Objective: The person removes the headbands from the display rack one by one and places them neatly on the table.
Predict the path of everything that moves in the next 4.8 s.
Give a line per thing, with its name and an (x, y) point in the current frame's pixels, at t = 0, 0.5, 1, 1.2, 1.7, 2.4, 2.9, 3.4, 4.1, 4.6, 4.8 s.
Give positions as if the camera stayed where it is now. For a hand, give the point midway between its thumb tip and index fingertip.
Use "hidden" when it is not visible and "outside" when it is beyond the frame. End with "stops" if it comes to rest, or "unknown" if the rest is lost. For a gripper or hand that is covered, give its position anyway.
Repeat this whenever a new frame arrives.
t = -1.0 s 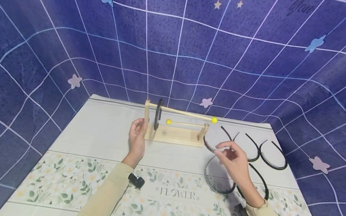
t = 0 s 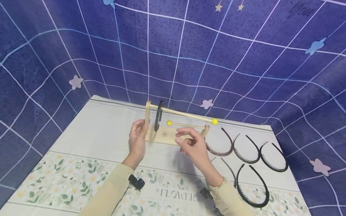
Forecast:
black toothed headband: (159, 115) (159, 115) (159, 115) (159, 115) (162, 114) (171, 108) (188, 107) (205, 110) (224, 111) (229, 118) (231, 122)
right hand: (173, 135) (162, 128) (154, 124) (152, 125) (154, 124) (164, 117) (181, 114) (197, 118) (216, 119) (222, 126) (225, 131)

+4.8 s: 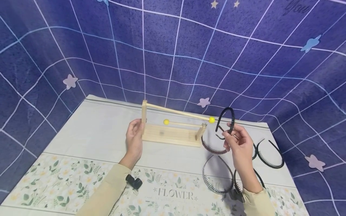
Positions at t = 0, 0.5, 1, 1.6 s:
black toothed headband: (228, 121) (243, 133) (252, 141) (255, 160)
right hand: (222, 130) (240, 141) (253, 152) (258, 175)

